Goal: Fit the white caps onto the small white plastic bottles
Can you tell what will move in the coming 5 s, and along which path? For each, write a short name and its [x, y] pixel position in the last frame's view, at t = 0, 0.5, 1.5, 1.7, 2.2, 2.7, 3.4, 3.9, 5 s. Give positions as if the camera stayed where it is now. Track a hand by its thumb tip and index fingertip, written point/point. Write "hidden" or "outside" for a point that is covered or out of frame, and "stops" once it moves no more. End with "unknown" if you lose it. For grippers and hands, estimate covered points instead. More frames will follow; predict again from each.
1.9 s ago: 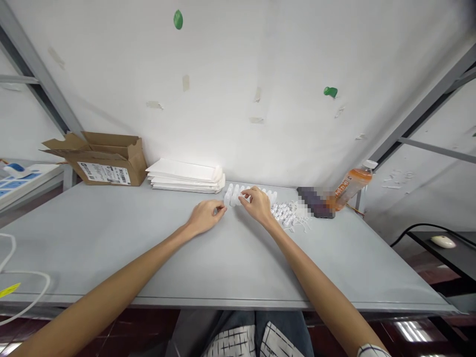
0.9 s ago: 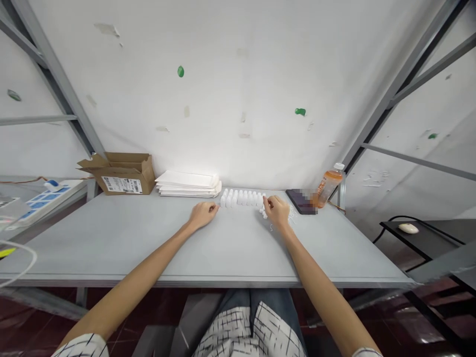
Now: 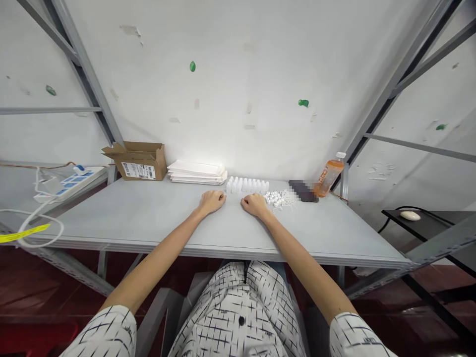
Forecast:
small white plastic bottle: [239, 188] [239, 188] [239, 188] [239, 188] [239, 188] [239, 188] [239, 188] [241, 188] [234, 199]
left hand: [224, 196]/[220, 202] [224, 195]/[220, 202] [225, 195]/[219, 203] [224, 195]/[219, 202] [225, 196]/[219, 203] [225, 195]/[219, 203] [225, 196]/[219, 203] [225, 196]/[219, 203] [237, 201]/[235, 199]
right hand: [244, 199]/[246, 205] [246, 199]/[248, 206] [246, 199]/[249, 206] [246, 199]/[249, 206] [247, 199]/[249, 206] [246, 200]/[249, 207] [242, 185]/[240, 182] [240, 185]/[239, 185] [280, 195]/[285, 198]

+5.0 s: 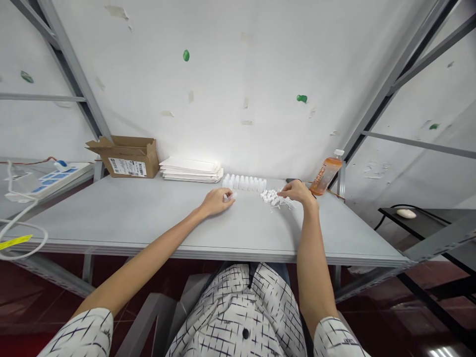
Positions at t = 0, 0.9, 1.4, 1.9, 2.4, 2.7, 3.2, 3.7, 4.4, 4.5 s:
thin white nozzle insert: [279, 194] [250, 193] [241, 195] [239, 195] [237, 196] [236, 197] [235, 196] [235, 197] [232, 186] [232, 187]
left hand: [233, 200]/[231, 198] [234, 202]/[234, 199] [235, 202]/[235, 199] [236, 200]/[236, 200] [237, 198]/[237, 198] [235, 199]/[236, 197] [236, 198]/[235, 194] [236, 200]/[235, 196] [234, 189]/[234, 183] [233, 188]/[234, 185]
right hand: [279, 194]/[283, 196] [251, 195]/[252, 195] [242, 194]/[243, 196] [241, 196]/[240, 197] [238, 197]/[237, 199] [236, 198]/[234, 199] [238, 197]/[235, 194] [236, 200]/[235, 198] [261, 182]/[259, 184] [269, 186]/[267, 187]

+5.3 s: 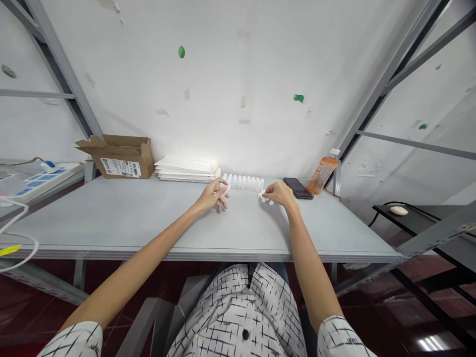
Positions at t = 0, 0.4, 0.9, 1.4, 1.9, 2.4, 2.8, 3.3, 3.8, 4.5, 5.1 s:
small white plastic bottle: [225, 189] [225, 191] [225, 191] [226, 193] [227, 195] [228, 197] stops
thin white nozzle insert: [228, 185] [228, 187] [229, 188] [229, 191] [231, 193] [233, 196] hidden hidden hidden hidden hidden
small white cap: [263, 194] [260, 195] [250, 199] [247, 199] [244, 195] [239, 196] [237, 198] stops
left hand: [230, 187]/[228, 186] [230, 188]/[228, 187] [231, 189]/[228, 188] [234, 193]/[229, 191] [234, 197]/[231, 193] [236, 201]/[233, 196] stops
right hand: [265, 195]/[266, 197] [263, 193]/[263, 196] [252, 199]/[253, 201] [250, 200]/[250, 201] [244, 196]/[246, 197] [239, 199]/[240, 197] [238, 200]/[237, 197] [238, 201]/[236, 199] [235, 196]/[238, 199] [235, 194]/[244, 203] [234, 194]/[245, 203]

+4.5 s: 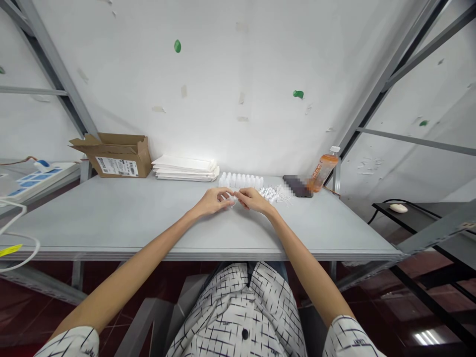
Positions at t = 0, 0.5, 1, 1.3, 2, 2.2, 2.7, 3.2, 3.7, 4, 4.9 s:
small white plastic bottle: [228, 198] [226, 198] [225, 197] [226, 197] [225, 198] [225, 192] [223, 189] [225, 191] stops
small white cap: [234, 196] [232, 196] [234, 194] [235, 194] [234, 196] [233, 188] [228, 185] [232, 188] stops
left hand: [236, 203]/[234, 197] [235, 200]/[235, 196] [235, 196]/[235, 196] [235, 198]/[236, 198] [235, 199]/[235, 196] [234, 192]/[234, 189] [230, 190]/[230, 184] [231, 188]/[232, 190] [233, 191]/[235, 190] [233, 190]/[235, 190] [233, 191]/[234, 194]
right hand: [234, 193]/[243, 202] [233, 192]/[245, 202] [234, 191]/[241, 198] [233, 191]/[243, 200] [233, 191]/[242, 201] [239, 181]/[239, 197] [229, 196]/[231, 199] [236, 190]/[236, 189] stops

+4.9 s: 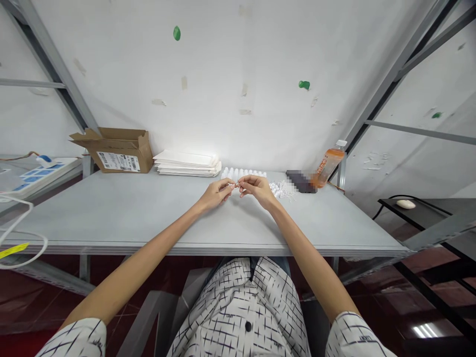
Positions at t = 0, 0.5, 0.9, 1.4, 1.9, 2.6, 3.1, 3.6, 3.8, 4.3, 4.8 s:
small white plastic bottle: [229, 187] [229, 188] [229, 188] [228, 189] [228, 190] [226, 192] [224, 187] [190, 173] [186, 173] [178, 173] [175, 175]
small white cap: [237, 184] [236, 186] [236, 186] [236, 187] [234, 188] [233, 190] [230, 183] [194, 171] [189, 170] [181, 172] [174, 173]
left hand: [236, 186]/[237, 189] [235, 188]/[236, 192] [235, 189]/[236, 193] [235, 188]/[236, 193] [233, 189]/[236, 193] [232, 190]/[236, 193] [231, 186]/[232, 186] [199, 172]/[196, 172] [194, 169]/[190, 170] [186, 173]/[180, 169] [182, 175]/[175, 169]
right hand: [239, 183]/[239, 184] [238, 183]/[239, 185] [237, 184]/[239, 185] [237, 183]/[238, 185] [236, 185]/[238, 187] [234, 189]/[235, 189] [237, 184]/[236, 184] [246, 191]/[243, 194] [248, 190]/[245, 194] [247, 194]/[244, 199] [247, 194]/[245, 199]

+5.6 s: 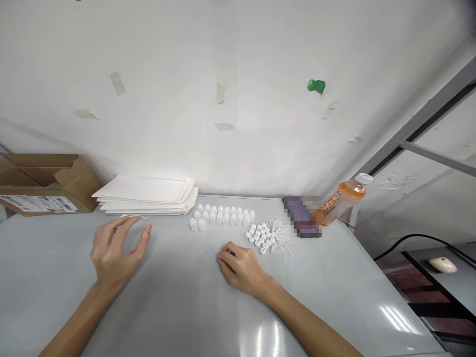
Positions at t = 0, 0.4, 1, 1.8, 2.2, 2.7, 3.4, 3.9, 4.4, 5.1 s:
small white plastic bottle: [202, 225] [202, 225] [195, 219] [207, 238] [213, 239] [215, 239] [216, 240] [217, 241] stops
thin white nozzle insert: hidden hidden hidden hidden hidden hidden [268, 251] [270, 245] [250, 248] [218, 246]
left hand: [147, 227]/[142, 215] [180, 224]/[181, 217] [192, 225]/[197, 217] [207, 246]/[211, 241] [214, 252]/[218, 244] [217, 253]/[220, 244] [217, 254]/[221, 244] [218, 255]/[221, 246] [219, 258]/[224, 248] [220, 256]/[218, 255]
right hand: [223, 258]/[220, 263] [224, 257]/[220, 263] [221, 256]/[216, 257] [241, 242]/[237, 245] [286, 224]/[283, 224] [281, 251]/[281, 251] [271, 251]/[273, 255] [272, 247]/[274, 246] [251, 245]/[255, 244] [220, 246]/[219, 248]

